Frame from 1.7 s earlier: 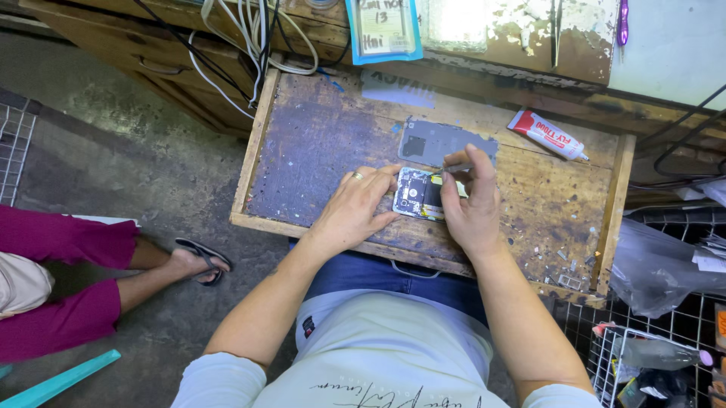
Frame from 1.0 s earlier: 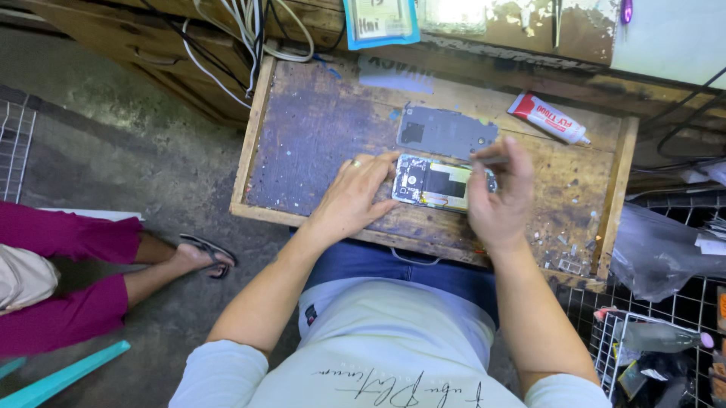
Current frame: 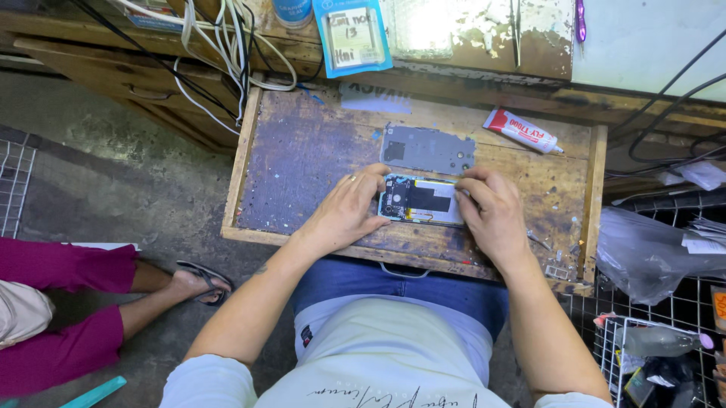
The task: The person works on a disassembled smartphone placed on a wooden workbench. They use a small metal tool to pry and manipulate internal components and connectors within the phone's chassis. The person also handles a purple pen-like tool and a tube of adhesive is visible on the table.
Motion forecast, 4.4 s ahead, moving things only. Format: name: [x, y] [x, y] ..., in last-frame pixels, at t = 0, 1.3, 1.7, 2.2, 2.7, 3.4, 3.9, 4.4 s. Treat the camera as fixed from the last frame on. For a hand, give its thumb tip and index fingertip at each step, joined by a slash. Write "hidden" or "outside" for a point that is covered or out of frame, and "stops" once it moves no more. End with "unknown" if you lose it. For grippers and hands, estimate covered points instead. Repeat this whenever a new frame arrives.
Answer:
silver metal precision knife: [530, 237] hidden [534, 225] [555, 217] stops
purple pen-like tool: [580, 20] [580, 20] [580, 20] [580, 20] [580, 20] [630, 25] [523, 225] hidden
left hand: [385, 224]/[380, 187] [387, 224]/[387, 173] [388, 224]/[389, 169] [386, 225]/[389, 168] [385, 226]/[386, 171] [384, 224]/[387, 168] [382, 226]/[389, 169] [381, 222]/[385, 187]
right hand: [458, 197]/[460, 184] [499, 185]/[501, 179] [520, 230]/[520, 215] [524, 181]/[528, 166] [517, 141]/[520, 130] [632, 45]/[632, 29] [512, 231]/[522, 204] [480, 216]/[488, 190]

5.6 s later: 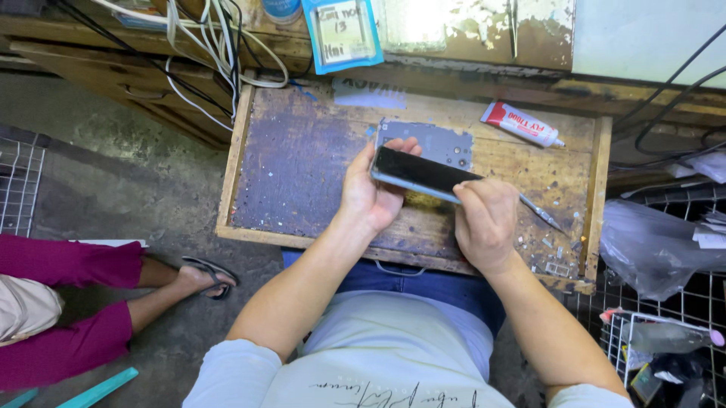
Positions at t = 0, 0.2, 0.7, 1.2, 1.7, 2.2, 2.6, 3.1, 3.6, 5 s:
opened smartphone with light blue frame: [427, 176] [437, 154] [453, 137] [411, 134] [407, 132] [407, 134] [391, 128] stops
silver metal precision knife: [541, 213] [541, 213] [541, 213] [541, 213] [541, 213] [541, 213] [541, 213] [533, 197] [446, 203] [434, 201]
left hand: [370, 140]/[397, 142] [376, 136]/[394, 139] [419, 148]/[434, 120] [414, 140]/[424, 113] [372, 119]/[420, 110] [378, 123]/[418, 110] [353, 113]/[410, 104] [355, 113]/[413, 106] [356, 114]/[413, 108] [361, 120]/[410, 109]
right hand: [462, 198]/[458, 186] [472, 178]/[479, 169] [473, 164]/[475, 153] [441, 171]/[444, 150] [433, 182]/[437, 171] [428, 181]/[428, 170] [466, 185]/[470, 178] [524, 200]/[532, 194] [464, 206]/[480, 196] [442, 206]/[452, 197]

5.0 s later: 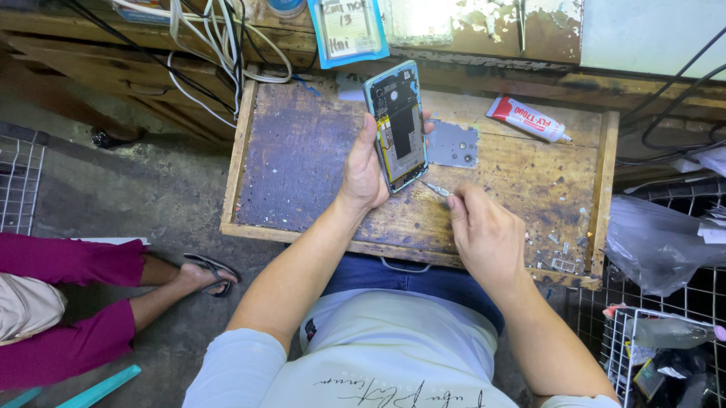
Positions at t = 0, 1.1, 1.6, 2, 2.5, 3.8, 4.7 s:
opened smartphone with light blue frame: [397, 127] [395, 129] [402, 135] [399, 130] [398, 130] [395, 129] [405, 144]
silver metal precision knife: [447, 195] [501, 194] [517, 200] [455, 220] [419, 213] [446, 198] [488, 173]
left hand: [365, 115]/[414, 104] [360, 115]/[408, 103] [367, 114]/[418, 104] [363, 112]/[415, 103] [362, 113]/[414, 105] [359, 114]/[411, 103] [374, 119]/[425, 122]
right hand: [446, 202]/[456, 192] [501, 198]/[505, 191] [521, 206]/[526, 199] [459, 229]/[463, 221] [423, 226]/[425, 216] [451, 209]/[452, 198] [491, 183]/[495, 173]

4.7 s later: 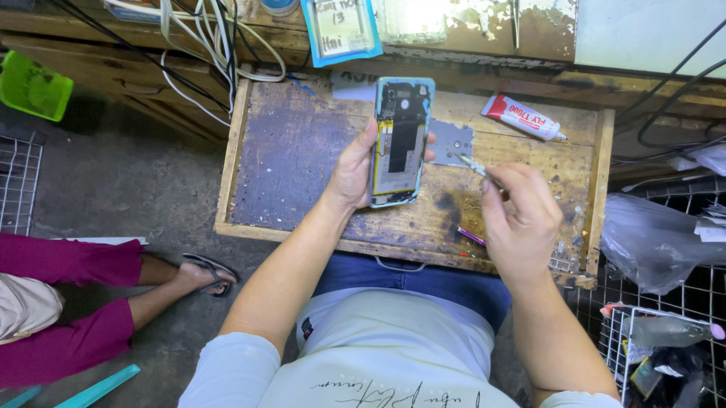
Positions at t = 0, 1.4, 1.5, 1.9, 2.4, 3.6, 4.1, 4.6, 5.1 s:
opened smartphone with light blue frame: [400, 143] [416, 162] [417, 163] [395, 176] [384, 171] [380, 170] [377, 168] stops
silver metal precision knife: [483, 172] [489, 141] [494, 142] [471, 155] [459, 153] [455, 152] [450, 155] [470, 159] [510, 186]
left hand: [369, 118]/[421, 121] [398, 145]/[436, 142] [399, 147]/[435, 144] [390, 150]/[421, 143] [381, 134]/[413, 124] [378, 136]/[415, 127] [373, 131]/[414, 123] [368, 123]/[419, 125] [364, 124]/[423, 129]
right hand: [487, 182]/[491, 171] [495, 153]/[499, 149] [494, 153]/[505, 143] [479, 154]/[486, 152] [464, 158]/[468, 141] [454, 153]/[462, 146] [451, 164]/[453, 148] [472, 172]/[472, 159] [505, 188]/[508, 174]

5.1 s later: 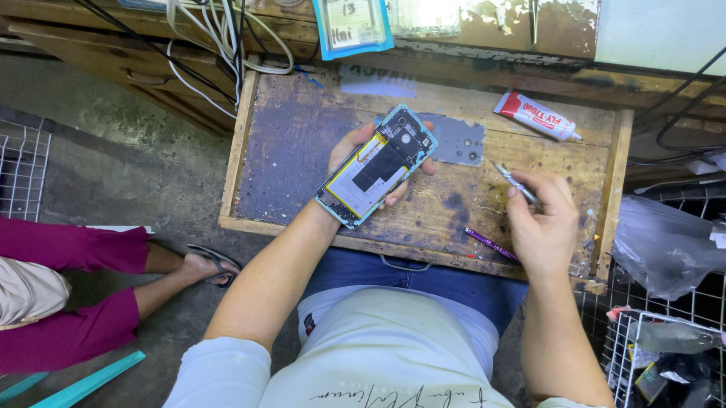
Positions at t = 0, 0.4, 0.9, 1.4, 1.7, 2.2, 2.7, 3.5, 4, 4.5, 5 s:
opened smartphone with light blue frame: [377, 167] [375, 169] [380, 168] [388, 178] [384, 194] [404, 199] [405, 204] [399, 202] stops
silver metal precision knife: [518, 187] [463, 187] [520, 174] [538, 210] stops
purple pen-like tool: [491, 245] [491, 245] [491, 245] [491, 245] [493, 246] [526, 228] [502, 223] [468, 200] [463, 207] [463, 211] [458, 208]
left hand: [368, 121]/[430, 126] [367, 123]/[427, 127] [372, 125]/[431, 125] [391, 148]/[410, 154] [408, 179]/[414, 176] [416, 230]/[442, 176] [405, 235]/[414, 181] [363, 223]/[366, 182] [357, 214]/[362, 181] [362, 210]/[360, 178] [363, 211]/[361, 180]
right hand: [513, 189]/[517, 174] [470, 198]/[473, 187] [524, 180]/[526, 174] [530, 215]/[538, 205] [489, 254]/[495, 242] [492, 222]/[506, 209] [477, 217]/[478, 204] [454, 203]/[449, 192] [454, 212]/[447, 204] stops

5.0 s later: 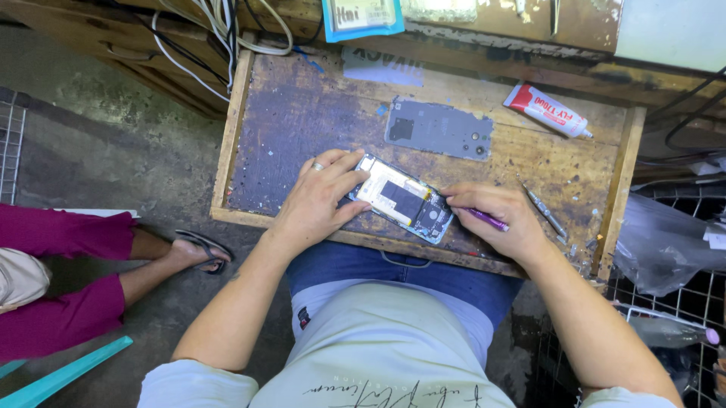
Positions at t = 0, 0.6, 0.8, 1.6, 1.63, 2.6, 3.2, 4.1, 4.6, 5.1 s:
left hand: [366, 208]/[365, 174] [368, 210]/[367, 175] [370, 210]/[367, 174] [368, 208]/[365, 175] [368, 208]/[366, 175] [368, 209]/[365, 175] [368, 208]/[366, 177] [428, 186]/[420, 182] [414, 174]/[406, 166] [403, 162]/[395, 156]
right hand: [459, 214]/[453, 202] [452, 211]/[445, 199] [449, 212]/[443, 198] [444, 207]/[435, 194] [444, 206]/[435, 193] [447, 208]/[440, 196] [448, 206]/[439, 194] [454, 200]/[449, 189] [445, 205]/[440, 195] [445, 205]/[440, 195]

